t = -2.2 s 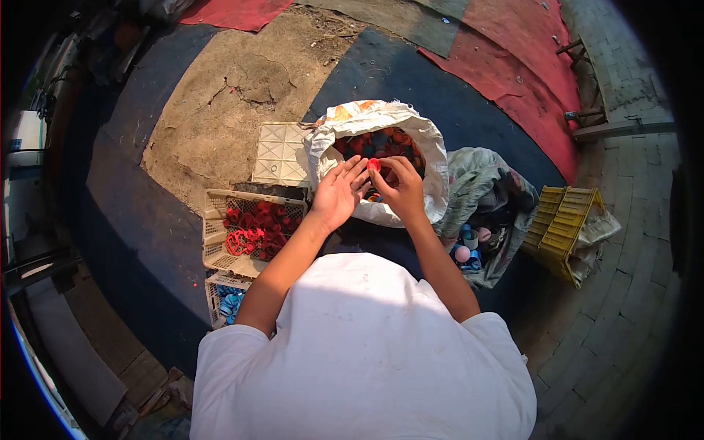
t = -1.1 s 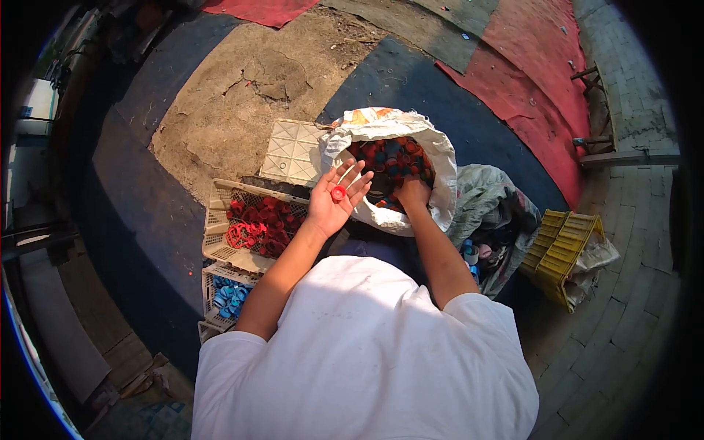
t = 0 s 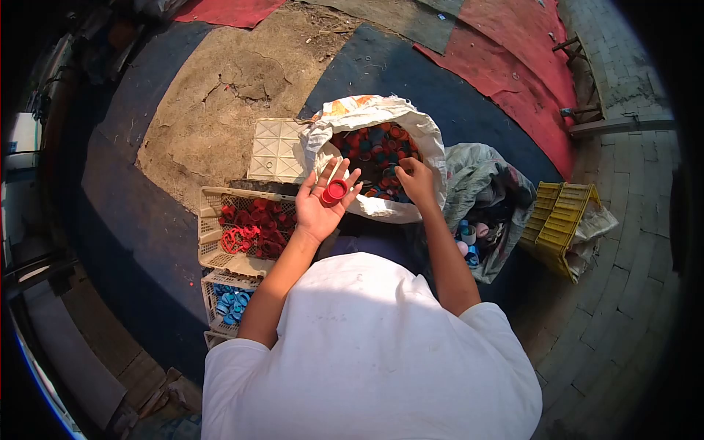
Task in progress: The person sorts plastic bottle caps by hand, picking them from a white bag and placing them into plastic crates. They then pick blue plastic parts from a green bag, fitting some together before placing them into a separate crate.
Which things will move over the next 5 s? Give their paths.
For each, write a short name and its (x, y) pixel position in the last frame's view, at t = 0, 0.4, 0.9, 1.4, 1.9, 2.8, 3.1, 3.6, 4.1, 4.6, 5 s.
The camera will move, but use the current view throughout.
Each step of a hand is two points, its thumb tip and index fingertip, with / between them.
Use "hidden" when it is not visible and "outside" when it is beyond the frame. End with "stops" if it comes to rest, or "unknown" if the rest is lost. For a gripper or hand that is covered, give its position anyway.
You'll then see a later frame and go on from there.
small red bottle cap: (328, 198) (320, 207) (319, 209) (332, 192) (350, 183) (352, 178) (355, 176) (356, 177) hidden hidden hidden
wide red bottle cap: (337, 189) (328, 198) (326, 201) (341, 183) (361, 176) (362, 171) (363, 169) (358, 170) (354, 172) (330, 179) (320, 182)
red bottle cap: hidden hidden hidden (389, 152) (393, 164) (390, 164) (373, 163) (368, 176) (342, 188) (321, 198) (313, 203)
left hand: (313, 171)/(335, 159) (303, 181)/(324, 168) (301, 186)/(322, 172) (318, 166)/(337, 154) (345, 156)/(361, 148) (347, 151)/(363, 144) (350, 151)/(366, 144) (348, 150)/(366, 144) (340, 156)/(355, 148) (308, 167)/(328, 154) (296, 172)/(318, 156)
right hand: (397, 168)/(399, 161) (389, 158)/(390, 144) (384, 155)/(389, 146) (391, 156)/(393, 155) (401, 165)/(400, 164) (389, 167)/(387, 151) (368, 174)/(372, 150) (354, 192)/(357, 161) (403, 160)/(403, 153) (387, 167)/(386, 156) (386, 168)/(387, 155)

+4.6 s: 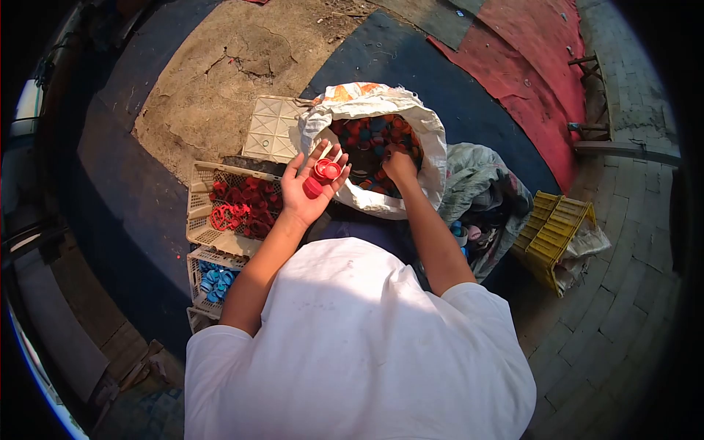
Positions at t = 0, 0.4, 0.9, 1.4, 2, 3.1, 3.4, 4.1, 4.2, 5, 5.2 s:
red bottle cap: hidden hidden hidden hidden (337, 171) (320, 177) (290, 216) (254, 262) (245, 264) (228, 260) (226, 251)
left hand: (303, 153)/(325, 142) (290, 158)/(314, 143) (298, 157)/(322, 144) (300, 151)/(323, 140) (311, 150)/(330, 139) (294, 169)/(303, 148) (267, 218)/(271, 202) (236, 264)/(239, 253) (229, 268)/(231, 257) (213, 263)/(216, 250) (211, 257)/(213, 243)
right hand: (385, 159)/(386, 147) (384, 160)/(387, 147) (387, 162)/(388, 152) (384, 165)/(390, 157) (346, 185)/(345, 163) (344, 147)/(320, 132) (299, 189)/(282, 181) (249, 245)/(244, 238) (244, 247)/(238, 241) (223, 245)/(220, 247) (225, 236)/(222, 239)

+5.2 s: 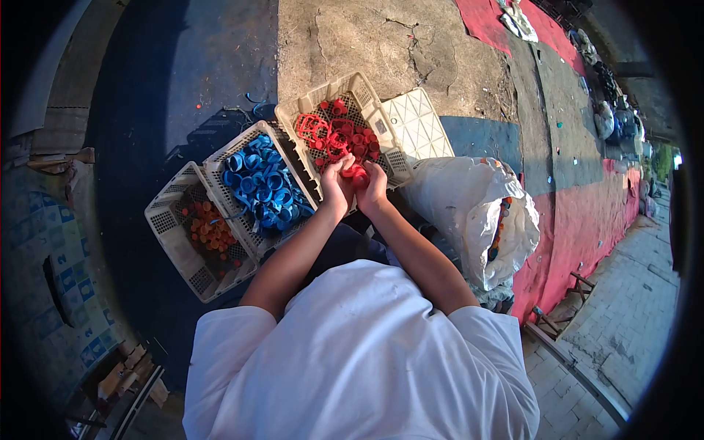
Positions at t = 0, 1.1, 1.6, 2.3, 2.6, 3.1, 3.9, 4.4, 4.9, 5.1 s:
white woven bag of caps: (482, 220) (482, 220) (482, 220) (486, 218) (483, 216) (482, 217) (494, 223) (496, 224) stops
left hand: (337, 161)/(351, 154) (332, 175)/(345, 173) (376, 187)/(389, 192) (450, 215)/(457, 222) (494, 229)/(497, 234) (510, 229)/(526, 224) (512, 248)/(517, 243) (505, 248)/(507, 244) (508, 246)/(509, 243) (514, 244)/(516, 241)
right hand: (370, 163)/(361, 161) (415, 191)/(406, 188) (461, 249)/(453, 241) (498, 281)/(496, 276) (506, 267)/(506, 263) (522, 247)/(536, 237) (495, 238)/(497, 238) (495, 224)/(502, 221) (499, 228)/(503, 226) (505, 235)/(502, 232)

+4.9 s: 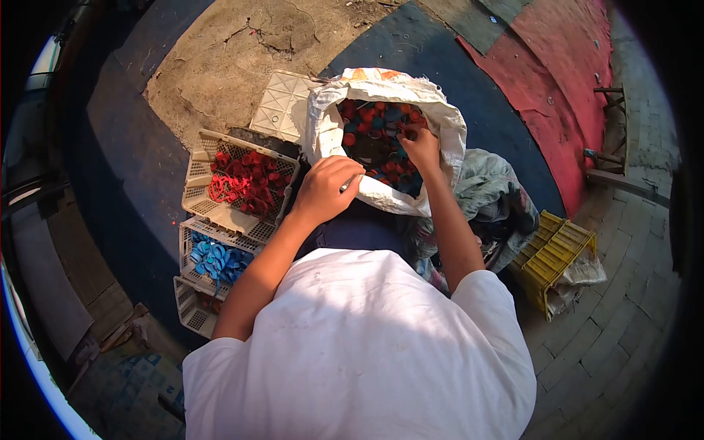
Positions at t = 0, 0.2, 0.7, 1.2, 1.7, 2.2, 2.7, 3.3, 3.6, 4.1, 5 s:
red bottle cap: (410, 134) (395, 142) (392, 154) (394, 163) (405, 170) (410, 173) (409, 176) (421, 179) (428, 179) (422, 183) (360, 202)
teal plastic ring: hidden (389, 149) hidden hidden hidden hidden hidden hidden (412, 172) hidden hidden
left hand: (359, 177)/(361, 172) (365, 169)/(370, 160) (385, 150)/(389, 144) (389, 159)/(389, 157) (404, 165)/(402, 168) (413, 181)/(405, 177) (410, 188)/(406, 178) (417, 183)/(414, 184) (411, 175)/(406, 176) (407, 154)/(424, 165) (347, 163)/(374, 155)
right hand: (399, 136)/(408, 128) (391, 148)/(393, 143) (392, 161)/(389, 151) (399, 166)/(394, 158) (413, 165)/(401, 157) (419, 169)/(410, 161) (418, 177)/(410, 164) (421, 186)/(422, 171) (429, 184)/(430, 171) (419, 189)/(427, 175) (401, 157)/(404, 150)

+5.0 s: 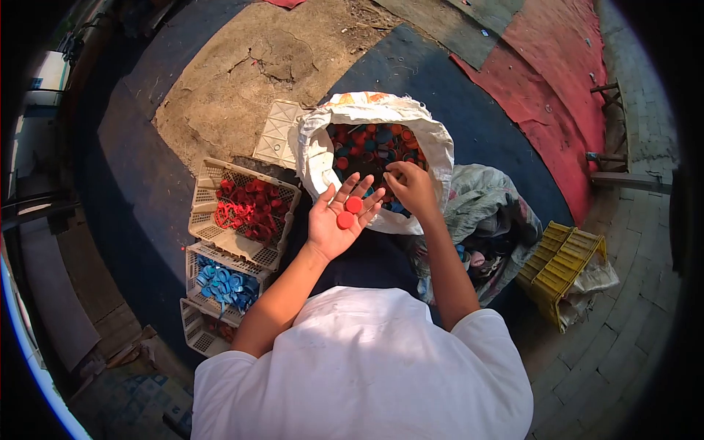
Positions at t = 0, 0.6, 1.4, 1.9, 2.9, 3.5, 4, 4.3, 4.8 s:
red bottle cap: (345, 220) (328, 232) (328, 228) (344, 223) (336, 231) (361, 220) (367, 226) (349, 232) (326, 232)
red bottle cap: (354, 205) (334, 216) (334, 212) (354, 207) (343, 215) (373, 207) (378, 212) (359, 219) (334, 217)
red bottle cap: hidden hidden hidden hidden hidden (394, 173) (365, 213) (346, 221) (321, 221)
left hand: (331, 184)/(356, 174) (311, 199)/(336, 187) (312, 194)/(341, 184) (331, 184)/(366, 182) (332, 199)/(355, 195) (363, 187)/(388, 187) (366, 190)/(388, 193) (349, 198)/(370, 199) (321, 199)/(343, 196)
right hand: (387, 176)/(391, 168) (363, 156)/(357, 147) (371, 162)/(375, 159) (370, 209)/(364, 198) (363, 155)/(360, 153) (398, 185)/(398, 177) (391, 219)/(390, 205) (379, 166)/(383, 156) (357, 149)/(361, 148)

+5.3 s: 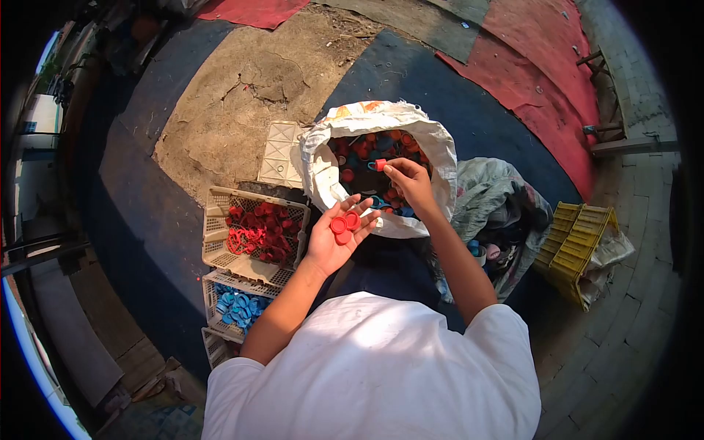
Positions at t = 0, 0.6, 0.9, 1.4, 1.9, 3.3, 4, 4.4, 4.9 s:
red bottle cap: (343, 236) (365, 233) (365, 238) (353, 242) (351, 245) hidden (354, 231) (353, 235) hidden
red bottle cap: (352, 221) (375, 216) hidden hidden hidden hidden hidden hidden hidden
red bottle cap: (338, 225) (363, 222) hidden hidden hidden hidden hidden hidden hidden
red bottle cap: (381, 165) (389, 199) (361, 219) (357, 223) (354, 226) (356, 223) (348, 212) (347, 217) (351, 207)
red bottle cap: hidden hidden hidden hidden hidden (399, 169) (367, 215) (364, 221) (388, 208)
left hand: (337, 203)/(358, 197) (361, 200)/(383, 196) (356, 206)/(373, 203) (344, 209)/(357, 210) (341, 213)/(355, 213) (345, 210)/(359, 209) (339, 199)/(357, 188) (338, 203)/(355, 196) (335, 194)/(357, 178)
right hand: (386, 168)/(383, 169) (395, 207)/(391, 202) (375, 232)/(372, 219) (405, 172)/(409, 169) (404, 170)/(403, 165) (410, 174)/(411, 187) (375, 218)/(375, 207) (391, 196)/(388, 186) (400, 188)/(385, 162)

